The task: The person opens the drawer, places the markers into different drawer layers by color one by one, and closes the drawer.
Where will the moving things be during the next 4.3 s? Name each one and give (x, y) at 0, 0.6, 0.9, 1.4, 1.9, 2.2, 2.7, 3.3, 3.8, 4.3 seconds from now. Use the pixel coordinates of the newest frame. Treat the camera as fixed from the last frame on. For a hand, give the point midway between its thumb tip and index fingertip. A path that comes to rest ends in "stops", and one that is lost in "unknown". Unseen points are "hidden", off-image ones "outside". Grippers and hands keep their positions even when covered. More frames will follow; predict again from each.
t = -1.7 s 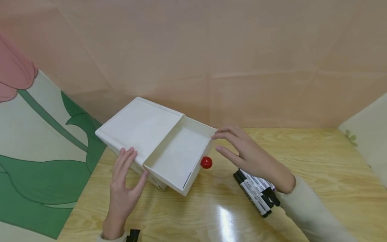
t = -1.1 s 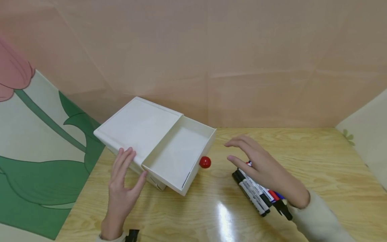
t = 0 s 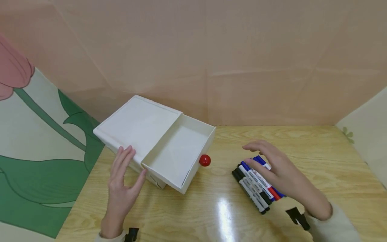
right hand: (251, 155) (256, 162) (255, 167) (255, 174) (255, 182) (255, 186) (256, 190) (256, 196) (256, 198) (257, 200)

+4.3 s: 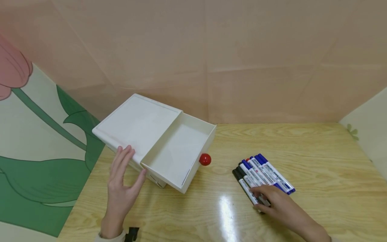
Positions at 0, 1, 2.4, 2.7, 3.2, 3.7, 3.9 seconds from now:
white marker with black cap: (248, 192) (240, 190) (241, 190) (239, 188) (238, 183) (238, 179) hidden
right hand: (259, 199) (255, 200) (257, 192) (257, 190) (257, 184) (259, 178) unknown

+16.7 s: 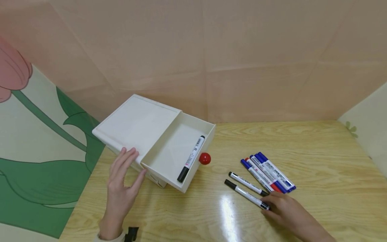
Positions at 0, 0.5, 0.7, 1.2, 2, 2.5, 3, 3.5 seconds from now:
white marker with black cap: (247, 195) (246, 194) (246, 192) (246, 191) (245, 189) (244, 183) (243, 178) hidden
right hand: (268, 208) (268, 202) (268, 199) (268, 196) (267, 190) (267, 184) (266, 177) unknown

